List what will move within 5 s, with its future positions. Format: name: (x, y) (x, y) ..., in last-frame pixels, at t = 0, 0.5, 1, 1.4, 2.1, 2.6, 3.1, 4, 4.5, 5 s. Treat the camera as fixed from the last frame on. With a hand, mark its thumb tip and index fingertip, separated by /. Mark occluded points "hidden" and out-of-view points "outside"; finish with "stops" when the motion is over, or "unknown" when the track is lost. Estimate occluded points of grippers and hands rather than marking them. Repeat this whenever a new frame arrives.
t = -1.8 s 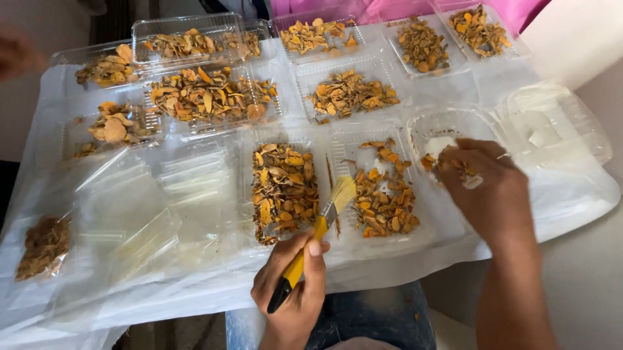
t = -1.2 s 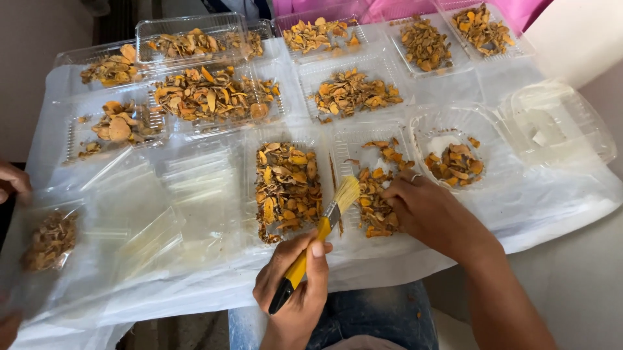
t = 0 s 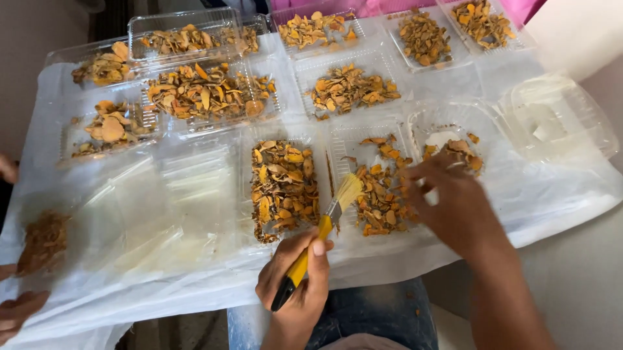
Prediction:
yellow paintbrush with black tip: (318, 238) (312, 246) (332, 247) (341, 239) (325, 244) (351, 257) (344, 257) (306, 242) (332, 243) (321, 244)
left hand: (318, 246)/(314, 234) (312, 254)/(308, 240) (335, 257)/(334, 246) (338, 248)/(338, 244) (334, 251)/(327, 229) (360, 263)/(352, 244) (355, 262)/(348, 243) (311, 245)/(305, 229) (340, 249)/(334, 236) (329, 243)/(327, 230)
right hand: (410, 182)/(402, 174) (375, 199)/(376, 197) (386, 190)/(387, 182) (397, 187)/(397, 181) (401, 218)/(393, 207) (393, 197)/(389, 190) (394, 194)/(391, 193) (371, 199)/(364, 195) (383, 189)/(379, 175) (439, 168)/(440, 156)

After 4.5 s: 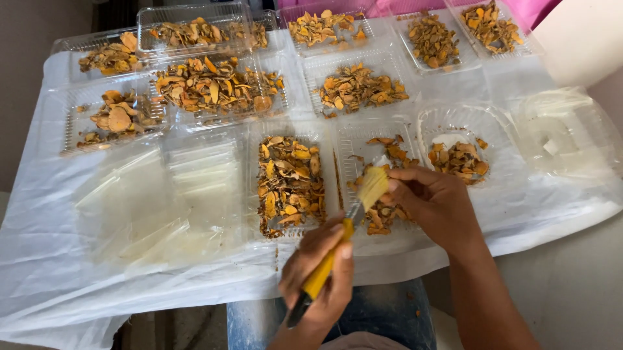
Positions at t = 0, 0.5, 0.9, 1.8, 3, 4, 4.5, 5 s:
yellow paintbrush with black tip: (341, 239) (330, 240) (312, 242) (353, 244) (327, 243) (319, 231) (310, 231) (312, 232)
left hand: (350, 245)/(343, 232) (339, 239)/(336, 226) (317, 243)/(311, 228) (362, 252)/(355, 234) (336, 247)/(329, 230) (326, 232)/(320, 218) (319, 233)/(313, 218) (321, 234)/(314, 219)
right hand: (390, 188)/(386, 174) (447, 168)/(449, 157) (381, 217)/(377, 200) (394, 194)/(391, 183) (387, 188)/(383, 177) (439, 154)/(439, 137) (407, 161)/(393, 147) (386, 183)/(372, 176)

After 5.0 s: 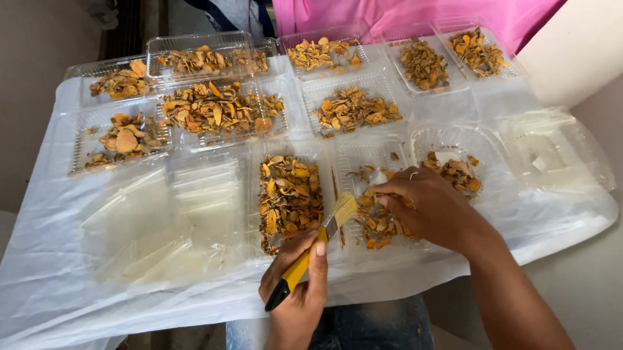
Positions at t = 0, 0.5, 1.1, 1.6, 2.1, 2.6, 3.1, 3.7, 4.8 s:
yellow paintbrush with black tip: (312, 248) (339, 242) (346, 252) (327, 257) (323, 251) (313, 253) (350, 264) (319, 250) (337, 256)
dried turmeric slice: hidden hidden hidden hidden hidden (367, 196) (386, 204) hidden hidden
left hand: (321, 249)/(315, 235) (343, 248)/(340, 236) (354, 257)/(350, 245) (338, 253)/(334, 243) (333, 249)/(327, 239) (323, 252)/(317, 241) (361, 259)/(354, 249) (331, 248)/(323, 235) (345, 257)/(343, 247)
right hand: (384, 199)/(370, 192) (378, 205)/(367, 190) (385, 202)/(377, 187) (462, 176)/(453, 163) (395, 191)/(386, 176) (381, 198)/(373, 202) (389, 209)/(379, 205) (424, 188)/(417, 173) (387, 208)/(381, 198)

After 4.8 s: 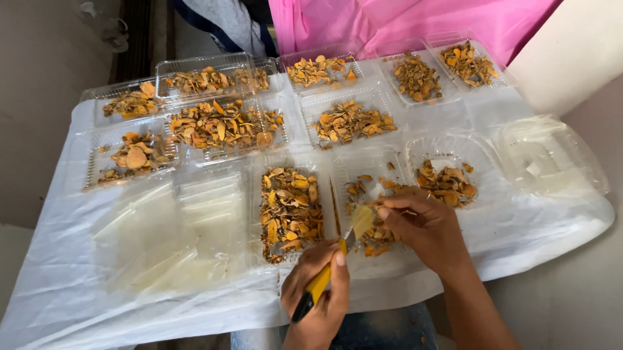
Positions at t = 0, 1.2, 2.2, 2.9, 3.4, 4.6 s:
yellow paintbrush with black tip: (334, 259) (316, 257) (325, 255) (334, 258) (344, 257) (317, 261)
left hand: (341, 259)/(340, 250) (324, 257)/(320, 244) (335, 254)/(328, 242) (345, 260)/(338, 249) (356, 257)/(350, 246) (328, 259)/(320, 248)
right hand: (383, 213)/(377, 203) (381, 204)/(379, 199) (446, 180)/(450, 171) (373, 206)/(369, 197) (387, 205)/(385, 196) (366, 192)/(368, 192)

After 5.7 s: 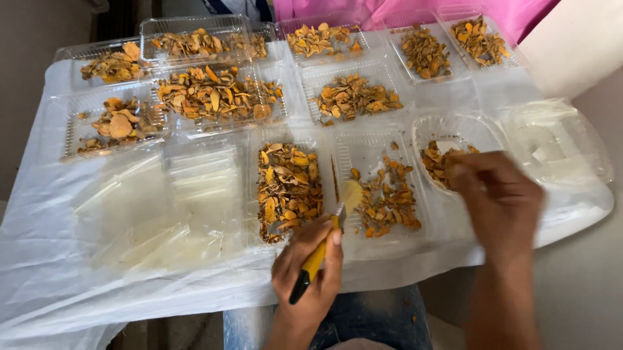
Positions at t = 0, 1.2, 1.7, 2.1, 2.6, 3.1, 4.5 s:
yellow paintbrush with black tip: (327, 238) (310, 240) (339, 235) (329, 238) (326, 234) (341, 238) (321, 246)
left hand: (338, 239)/(333, 229) (320, 241)/(312, 227) (344, 237)/(339, 227) (338, 236)/(334, 224) (340, 237)/(333, 226) (355, 241)/(345, 226) (333, 245)/(324, 232)
right hand: (450, 169)/(451, 163) (369, 195)/(364, 190) (379, 196)/(376, 186) (405, 191)/(406, 180) (437, 178)/(413, 158) (396, 200)/(376, 179) (378, 198)/(362, 187)

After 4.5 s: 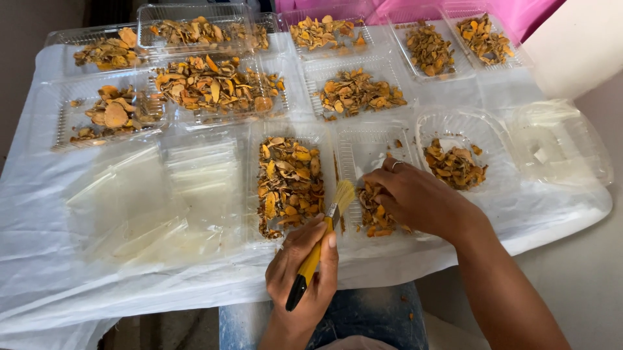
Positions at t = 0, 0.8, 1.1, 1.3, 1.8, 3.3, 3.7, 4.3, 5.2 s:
yellow paintbrush with black tip: (321, 241) (327, 239) (331, 240) (347, 232) (353, 233) (326, 245) (355, 234) (318, 237) (333, 229)
dried turmeric slice: hidden hidden hidden hidden hidden (392, 197) (406, 185) (475, 153) hidden
left hand: (333, 240)/(324, 227) (338, 241)/(331, 226) (341, 242)/(336, 231) (351, 237)/(348, 227) (355, 243)/(352, 231) (334, 249)/(328, 238) (357, 243)/(354, 235) (327, 237)/(323, 226) (342, 230)/(335, 217)
right hand: (378, 193)/(361, 181) (386, 190)/(386, 185) (392, 191)/(394, 184) (397, 188)/(399, 182) (399, 193)/(400, 184) (391, 202)/(389, 194) (403, 189)/(402, 180) (477, 167)/(475, 155) (381, 177)/(372, 160)

